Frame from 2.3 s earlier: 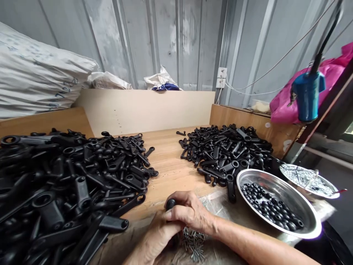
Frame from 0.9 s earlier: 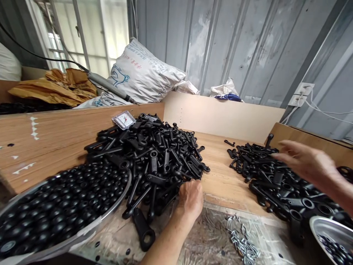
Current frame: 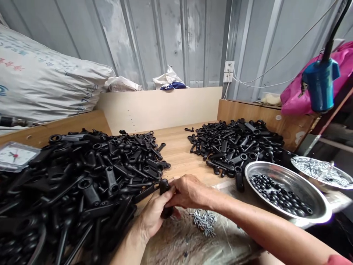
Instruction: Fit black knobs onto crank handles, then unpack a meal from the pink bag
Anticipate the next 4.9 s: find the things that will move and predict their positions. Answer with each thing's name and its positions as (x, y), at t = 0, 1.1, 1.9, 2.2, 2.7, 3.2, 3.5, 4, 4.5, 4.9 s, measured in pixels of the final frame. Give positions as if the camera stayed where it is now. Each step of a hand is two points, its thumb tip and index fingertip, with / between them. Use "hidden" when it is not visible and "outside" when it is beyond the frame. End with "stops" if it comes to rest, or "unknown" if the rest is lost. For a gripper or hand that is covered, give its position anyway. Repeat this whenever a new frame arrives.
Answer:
black crank handle: (165, 199) (165, 198) (167, 192) (166, 192) (165, 194) (170, 193) (171, 193) (172, 194) (174, 194) (169, 192)
small black knob: hidden (222, 173) (180, 186) (183, 188) (181, 185) (179, 186) stops
left hand: (176, 187)/(179, 184) (176, 186)/(177, 185) (181, 183)/(178, 192) (184, 186)/(179, 186) (178, 185)/(174, 183) (176, 189)/(178, 192) (175, 189)/(178, 192) (168, 193)/(170, 184) (171, 190)/(168, 181) (180, 188)/(178, 191)
right hand: (169, 203)/(172, 200) (229, 176)/(225, 176) (181, 188)/(180, 187) (179, 195)/(179, 199) (179, 190)/(171, 188) (181, 188)/(175, 187) (181, 186)/(175, 187) (181, 185)/(177, 192) (178, 182)/(180, 193) (181, 189)/(176, 184)

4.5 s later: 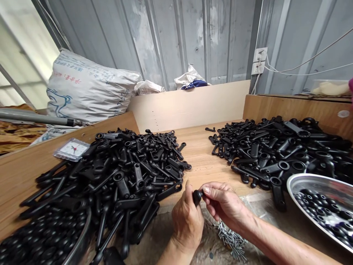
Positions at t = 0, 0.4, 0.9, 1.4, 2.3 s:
black crank handle: (196, 199) (191, 196) (178, 183) (191, 190) (187, 197)
left hand: (193, 195)/(190, 184) (204, 194)/(201, 196) (185, 183)/(184, 185) (195, 191)/(195, 202) (199, 200)/(192, 187)
right hand: (202, 189)/(203, 200) (205, 197)/(199, 189) (219, 172)/(217, 170) (221, 175)/(223, 176) (199, 205)/(196, 209)

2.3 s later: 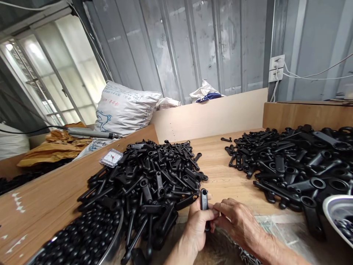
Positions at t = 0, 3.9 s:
left hand: (217, 211)/(210, 198) outside/(148, 256)

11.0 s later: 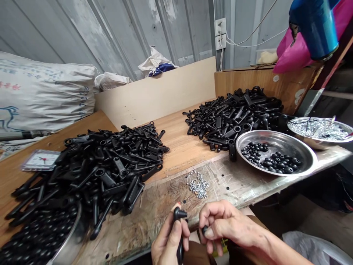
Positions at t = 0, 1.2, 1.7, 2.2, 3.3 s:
black crank handle: (179, 234) hidden (195, 232) (187, 227) (187, 231)
small black knob: (205, 231) (199, 221) (201, 223) hidden (196, 219)
right hand: (206, 235)/(201, 229) (200, 213)/(198, 224) (199, 214)/(201, 225) unknown

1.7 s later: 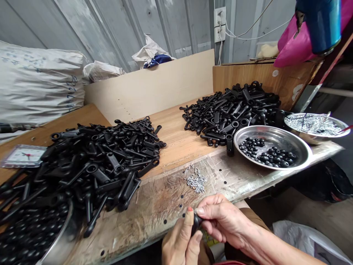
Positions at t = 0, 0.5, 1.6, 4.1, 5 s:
black crank handle: (195, 227) (186, 222) (186, 226) hidden hidden
left hand: (193, 233)/(190, 212) (185, 223)/(176, 210) (187, 230)/(178, 214) unknown

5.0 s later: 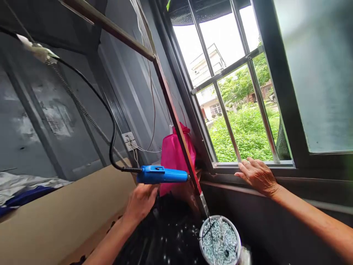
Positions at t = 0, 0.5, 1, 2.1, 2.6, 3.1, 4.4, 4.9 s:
pink bag: (176, 158) (176, 158) (176, 158) hidden outside hidden hidden hidden

